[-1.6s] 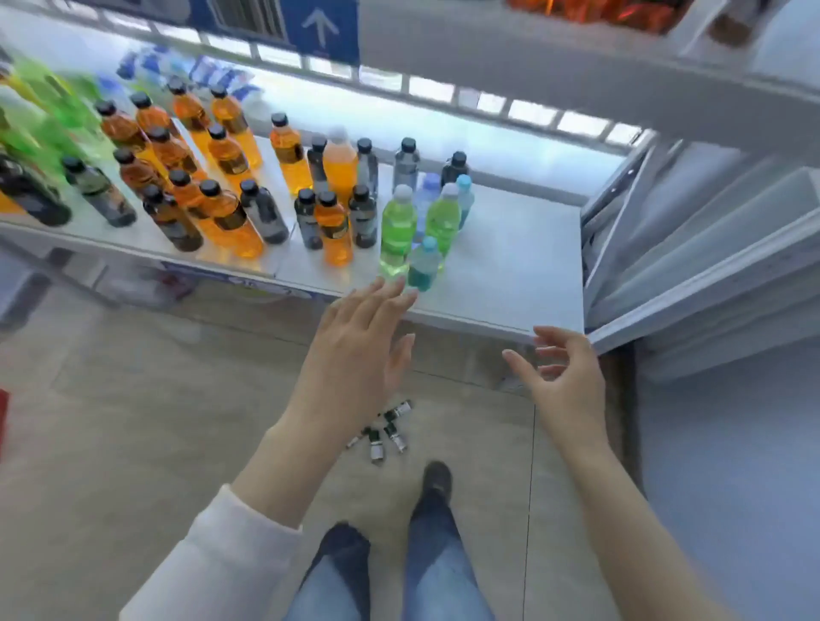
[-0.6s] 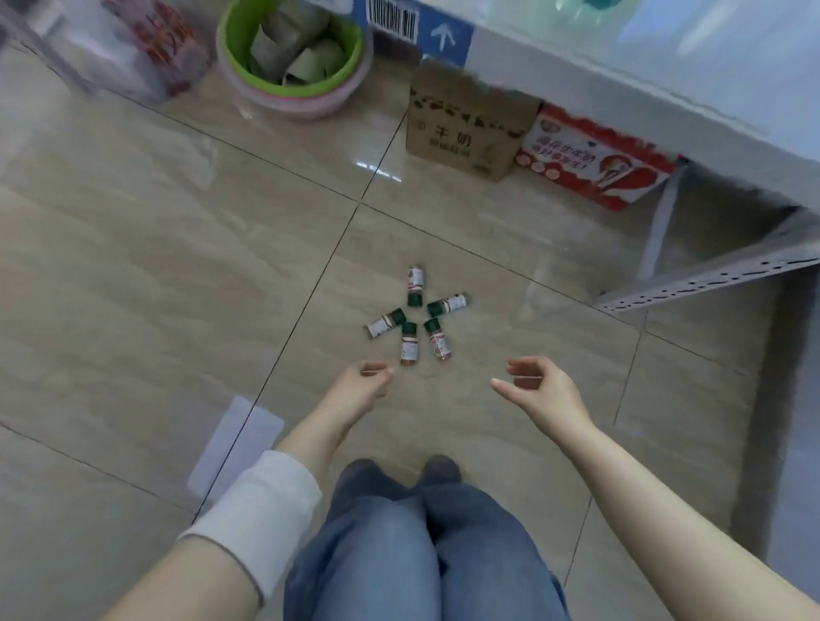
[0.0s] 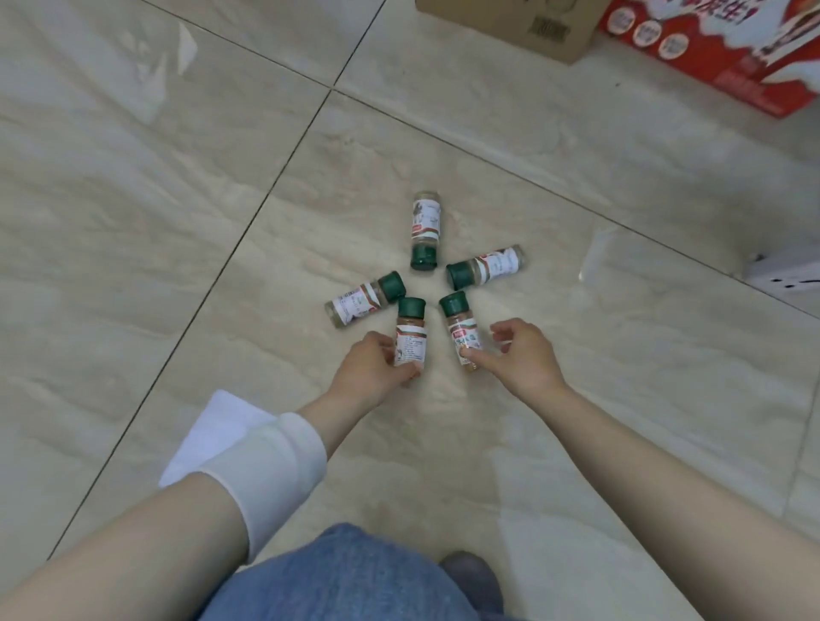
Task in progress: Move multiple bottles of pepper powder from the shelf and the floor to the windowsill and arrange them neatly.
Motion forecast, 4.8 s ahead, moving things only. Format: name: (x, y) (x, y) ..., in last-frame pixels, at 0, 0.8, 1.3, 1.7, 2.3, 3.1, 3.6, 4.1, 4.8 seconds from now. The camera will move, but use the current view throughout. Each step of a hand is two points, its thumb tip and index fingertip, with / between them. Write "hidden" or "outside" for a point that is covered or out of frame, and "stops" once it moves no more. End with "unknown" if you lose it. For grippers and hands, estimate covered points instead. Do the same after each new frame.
green-capped spice bottle: (463, 330) (566, 312) hidden hidden hidden hidden hidden hidden hidden
green-capped spice bottle: (410, 335) (453, 280) hidden hidden hidden hidden hidden hidden hidden
left hand: (420, 368)/(392, 347) (476, 339)/(428, 302) unknown
right hand: (461, 352)/(491, 328) (539, 339)/(548, 325) unknown

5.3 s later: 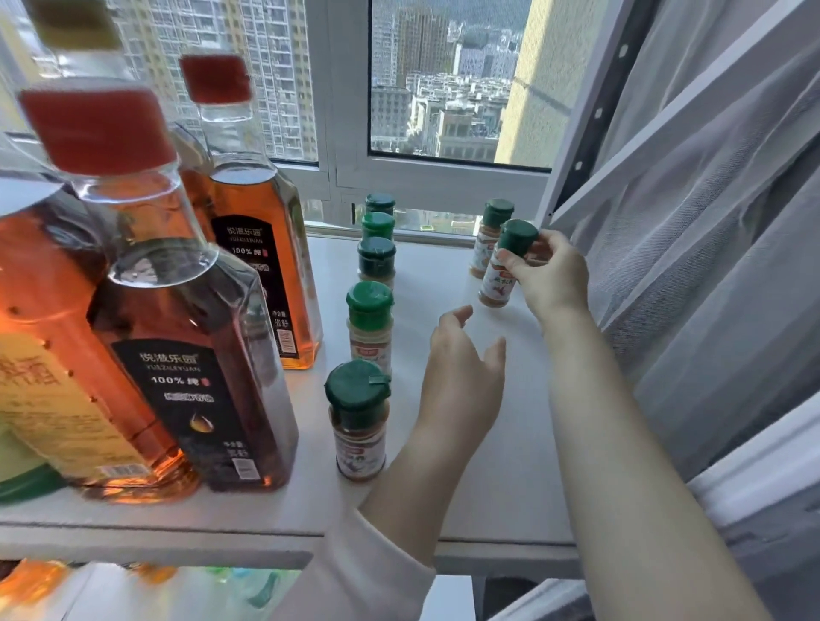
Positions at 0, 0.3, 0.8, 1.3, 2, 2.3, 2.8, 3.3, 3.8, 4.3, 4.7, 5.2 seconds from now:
left hand: (497, 330)/(468, 298) (503, 338)/(475, 306) (496, 341)/(466, 304) (471, 553)/(458, 464) outside outside outside outside outside outside outside outside
right hand: (499, 248)/(524, 229) (496, 249)/(516, 227) (507, 248)/(543, 233) (509, 435)/(541, 390) outside outside outside outside outside outside outside outside

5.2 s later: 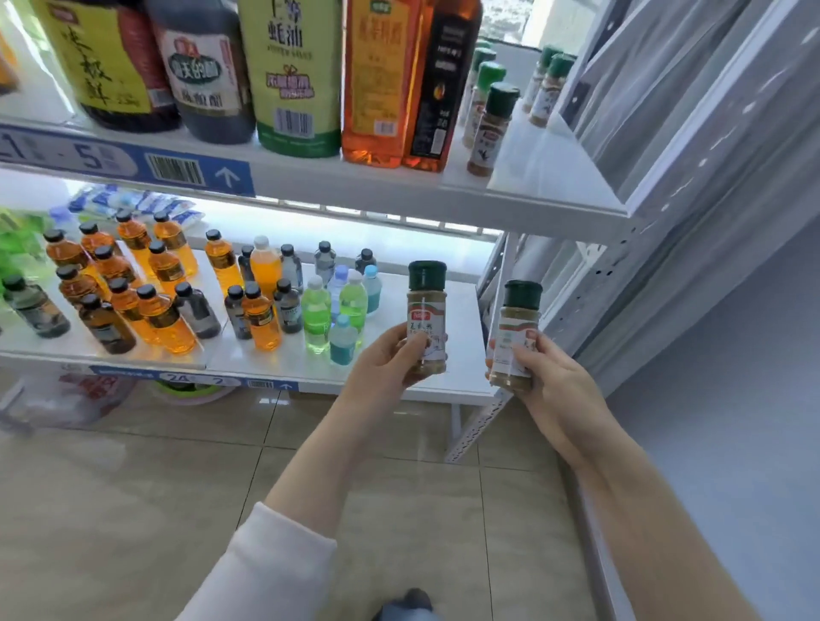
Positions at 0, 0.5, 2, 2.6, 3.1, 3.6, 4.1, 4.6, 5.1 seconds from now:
green-capped spice bottle: (515, 335) (644, 197) (555, 109) stops
green-capped spice bottle: (427, 318) (574, 199) (547, 128) (582, 117) (571, 123) stops
left hand: (422, 337)/(440, 326) (579, 211)/(594, 201) (554, 128)/(558, 127) (575, 132)/(558, 114) (564, 137)/(549, 112) (566, 152)/(557, 119) (467, 279)/(460, 246) (312, 488)/(304, 464) (298, 506)/(292, 493)
right hand: (513, 345)/(497, 329) (625, 209)/(651, 175) (561, 106)/(588, 93) (581, 96)/(602, 69) (567, 105)/(587, 77) (586, 112)/(608, 87) (489, 281)/(500, 260) (363, 479)/(368, 460) (322, 498)/(331, 493)

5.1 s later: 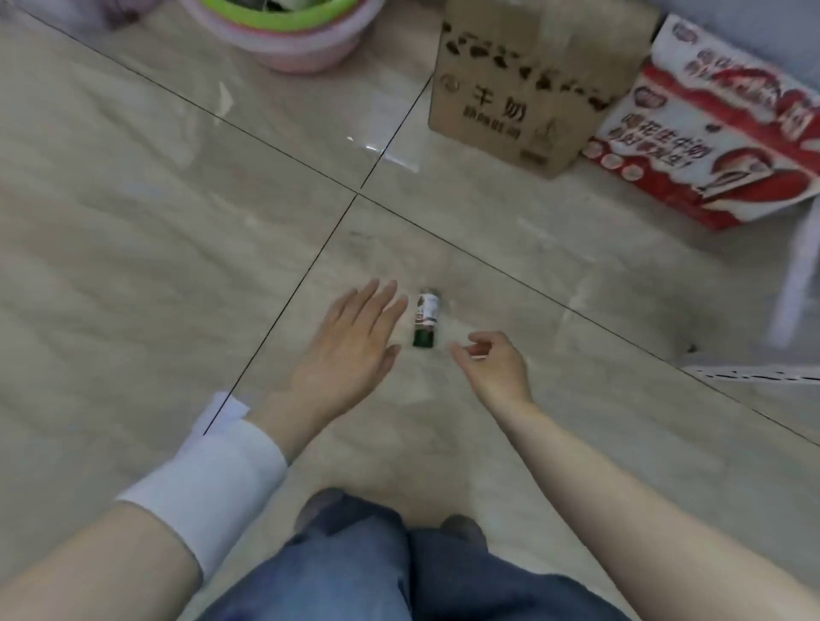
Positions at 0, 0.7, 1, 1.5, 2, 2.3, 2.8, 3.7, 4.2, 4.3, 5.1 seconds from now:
green-capped spice bottle: (425, 318) (434, 314) (499, 309) hidden hidden hidden hidden hidden hidden hidden hidden
left hand: (394, 343)/(388, 306) (391, 323)/(389, 297) (420, 312)/(433, 268) unknown
right hand: (447, 345)/(465, 341) (422, 320)/(432, 326) (487, 325)/(490, 324) unknown

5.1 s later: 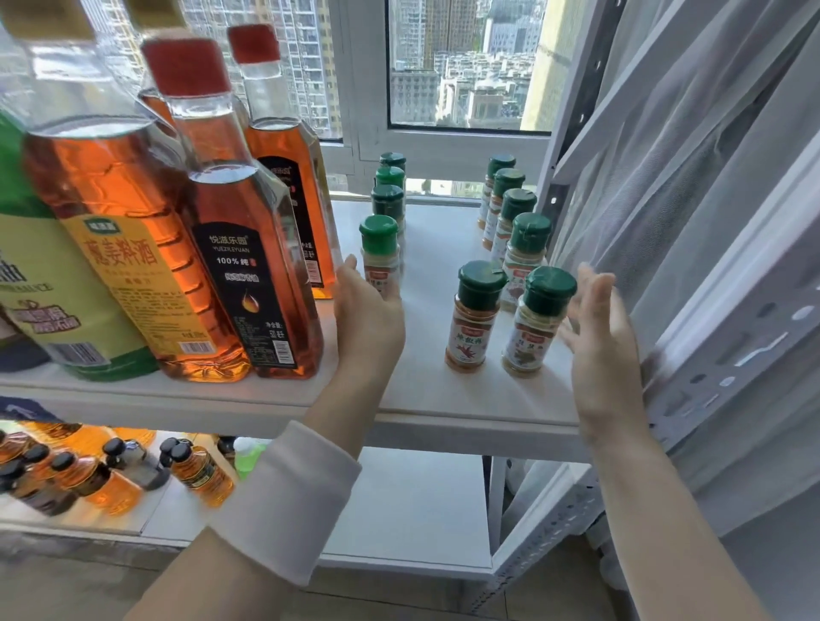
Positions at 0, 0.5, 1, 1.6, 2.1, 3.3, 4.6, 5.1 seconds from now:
spice bottle with bright green cap: (379, 256) (459, 251) (478, 248) stops
green-capped spice bottle: (388, 204) (388, 204) (388, 204) (394, 219) (469, 210) (474, 201) stops
spice bottle with bright green cap: (389, 177) (389, 177) (389, 177) (389, 177) (389, 177) (445, 199) (473, 178) (473, 178)
green-capped spice bottle: (392, 160) (392, 160) (392, 160) (392, 160) (392, 160) (392, 160) (445, 184) (470, 164)
left hand: (395, 276)/(355, 251) (458, 277)/(446, 252) (463, 286)/(457, 255) (408, 239)/(387, 226) (459, 243)/(454, 223) (422, 164)/(431, 193) (411, 170)/(439, 181) (428, 170)/(458, 185)
right hand: (613, 284)/(570, 250) (630, 273)/(569, 253) (610, 262)/(566, 254) (625, 257)/(568, 248) (622, 262)/(569, 253) (639, 261)/(572, 248) (618, 256)/(555, 245) (623, 259)/(563, 244)

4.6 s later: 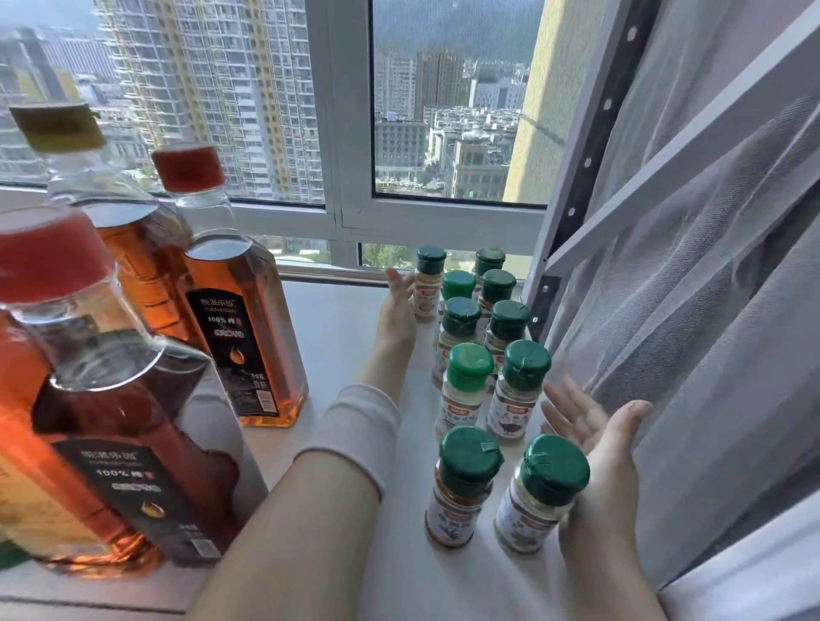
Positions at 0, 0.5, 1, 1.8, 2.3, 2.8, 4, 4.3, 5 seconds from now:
green-capped spice bottle: (516, 391) (516, 391) (516, 391) (516, 391) (516, 391) (516, 391) (516, 391) (517, 402) (522, 418)
green-capped spice bottle: (460, 488) (460, 488) (460, 488) (466, 491) (475, 500) stops
spice bottle with bright green cap: (464, 388) (464, 388) (464, 388) (464, 388) (464, 388) (464, 388) (464, 388) (469, 400) (470, 414)
green-capped spice bottle: (428, 283) (456, 263) stops
left hand: (389, 268)/(422, 273) (408, 268)/(443, 277) (387, 267)/(404, 278) (482, 529)/(463, 470) (377, 403)/(400, 377) (424, 358)/(465, 356) (456, 335)/(476, 335) (482, 365)/(490, 350) (511, 517)/(506, 449)
right hand: (632, 398)/(553, 369) (638, 404)/(564, 374) (649, 425)/(558, 380) (507, 526)/(542, 490) (679, 502)/(596, 412) (616, 367)/(520, 364) (543, 330)/(529, 327) (504, 375)/(506, 339) (515, 491)/(520, 430)

